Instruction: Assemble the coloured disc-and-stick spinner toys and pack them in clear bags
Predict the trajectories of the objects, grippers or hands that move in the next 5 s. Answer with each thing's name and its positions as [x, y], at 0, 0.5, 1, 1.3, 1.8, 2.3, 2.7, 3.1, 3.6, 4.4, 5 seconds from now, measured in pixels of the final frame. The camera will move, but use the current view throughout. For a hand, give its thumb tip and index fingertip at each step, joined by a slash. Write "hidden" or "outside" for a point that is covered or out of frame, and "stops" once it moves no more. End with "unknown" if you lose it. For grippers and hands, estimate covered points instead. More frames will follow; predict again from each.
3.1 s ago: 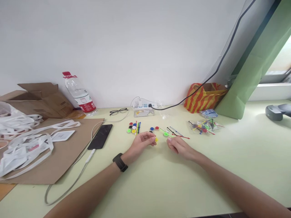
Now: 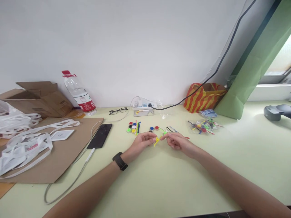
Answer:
yellow disc-and-stick spinner: [157, 140] [157, 140] [157, 141] [157, 141] [158, 140] [158, 139] [157, 140] [161, 140] [169, 138] stops
red stick: [186, 137] [186, 137] [186, 137] [186, 137] [186, 137] hidden hidden hidden [177, 133] [177, 131] [180, 131]
left hand: [158, 140]/[158, 138] [158, 140]/[158, 138] [158, 140]/[158, 138] [158, 141]/[158, 139] [158, 140]/[158, 139] [157, 138]/[157, 137] [158, 138]/[157, 137] [157, 140]/[158, 139] [164, 160]/[169, 147] [165, 168]/[168, 146] unknown
right hand: [168, 134]/[162, 139] [172, 134]/[180, 154] [168, 138]/[160, 148] [169, 137]/[161, 146] [171, 136]/[182, 155] [179, 123]/[176, 137] [175, 130]/[177, 132] [182, 133]/[181, 136] [183, 135]/[182, 135] [184, 133]/[183, 134] [187, 133]/[188, 135]

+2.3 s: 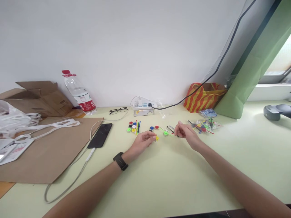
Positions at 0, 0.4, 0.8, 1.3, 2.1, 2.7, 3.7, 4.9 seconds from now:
yellow disc-and-stick spinner: [157, 138] [157, 139] [161, 139] [168, 132] stops
red stick: hidden hidden hidden [176, 132] [177, 131] [180, 131] [169, 134] [164, 132]
left hand: [157, 137]/[157, 137] [158, 137]/[157, 137] [156, 140]/[158, 138] [164, 160]/[169, 146] [165, 167]/[168, 145] unknown
right hand: [179, 122]/[176, 137] [175, 130]/[177, 132] [181, 133]/[181, 135] [182, 134]/[182, 135] [184, 132]/[182, 133] [187, 133]/[187, 134] [170, 138]/[168, 139] [164, 140]/[159, 136]

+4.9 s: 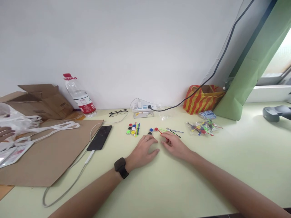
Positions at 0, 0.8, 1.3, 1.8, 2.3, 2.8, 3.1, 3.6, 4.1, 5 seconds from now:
red stick: [162, 134] [162, 135] [165, 148] [160, 140] [158, 144] [157, 144] [156, 147] [155, 148] [157, 148] [157, 141]
red disc: [156, 129] [156, 131] [158, 147] [154, 141] [155, 143] [156, 144] [156, 146] [156, 148] [158, 147] [155, 140]
left hand: [159, 151]/[160, 144] [158, 150]/[158, 134] [160, 152]/[160, 146] [157, 145]/[157, 143] [158, 147]/[160, 143] [160, 148]/[162, 144] [160, 149]/[160, 147] [159, 149]/[159, 148] [158, 145]/[159, 145] [155, 140]/[155, 139]
right hand: [163, 142]/[159, 138] [164, 142]/[163, 144] [164, 148]/[174, 149] [165, 139]/[166, 143] [162, 146]/[160, 147] [160, 144]/[162, 146] [161, 148]/[162, 150] [161, 149]/[162, 151] [163, 141]/[159, 141] [163, 142]/[165, 148]

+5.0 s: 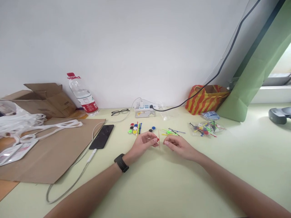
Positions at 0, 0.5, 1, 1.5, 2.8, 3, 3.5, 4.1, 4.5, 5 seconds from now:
red stick: [159, 141] [157, 138] [153, 137] [155, 137] [154, 142] stops
red disc: [158, 140] [156, 138] [151, 135] [153, 139] [154, 142] stops
blue stick: [177, 131] [177, 131] [177, 131] [177, 131] [177, 131] [177, 130] [176, 129] [169, 127] [161, 134] [161, 132]
left hand: [158, 140]/[157, 139] [155, 136]/[154, 137] [151, 132]/[153, 136] [153, 132]/[152, 141] [157, 136]/[153, 142] stops
right hand: [166, 142]/[167, 148] [167, 140]/[166, 143] [166, 142]/[164, 143] [166, 142]/[164, 143] [166, 145]/[177, 153] [173, 134]/[176, 140] [183, 131]/[182, 133] [173, 134]/[169, 134] [165, 142]/[158, 139] [164, 143]/[158, 134]

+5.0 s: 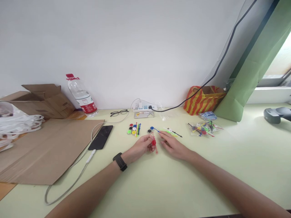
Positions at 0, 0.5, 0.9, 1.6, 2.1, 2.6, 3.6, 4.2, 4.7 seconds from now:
red stick: [155, 144] [154, 143] [155, 143] [152, 140] [159, 139] [160, 142] [164, 140] [164, 140] [161, 139]
red disc: [154, 143] [154, 143] [154, 143] [151, 140] [157, 141] [159, 142] [166, 140] hidden hidden
blue stick: [160, 132] [158, 131] [159, 131] [168, 145] [163, 135] [161, 138] [162, 133] [157, 141] [156, 143]
blue disc: [152, 128] [152, 128] [152, 128] [161, 148] [163, 157] [163, 157] [156, 143] stops
left hand: [156, 137]/[153, 143] [156, 137]/[153, 143] [156, 138]/[153, 143] [153, 135]/[150, 139] [157, 140]/[154, 142] [160, 144]/[157, 144] [161, 147]/[159, 143] [161, 147]/[160, 142] [160, 146]/[161, 144]
right hand: [163, 143]/[157, 134] [162, 143]/[156, 132] [161, 142]/[156, 134] [173, 144]/[178, 146] [169, 139]/[167, 142] [164, 142]/[164, 145] [167, 137]/[166, 135] [162, 143]/[160, 142] [164, 146]/[158, 148]

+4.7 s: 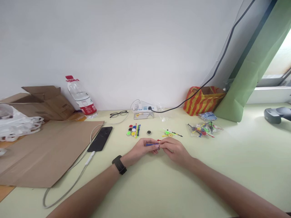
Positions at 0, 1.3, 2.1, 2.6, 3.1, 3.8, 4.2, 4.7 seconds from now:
red stick: [161, 140] [168, 135] stops
blue disc: [157, 146] [156, 145] [156, 140] [158, 142] [157, 140] [158, 143] stops
left hand: [159, 147]/[160, 145] [161, 149]/[159, 144] [157, 142]/[156, 139] [158, 144]/[158, 142] [158, 143]/[157, 141] [158, 144]/[158, 142] stops
right hand: [164, 147]/[158, 150] [162, 144]/[159, 143] [170, 131]/[173, 150] [166, 137]/[161, 141] [167, 136]/[172, 155] [167, 142]/[172, 148] [165, 148]/[160, 143] [167, 146]/[163, 131]

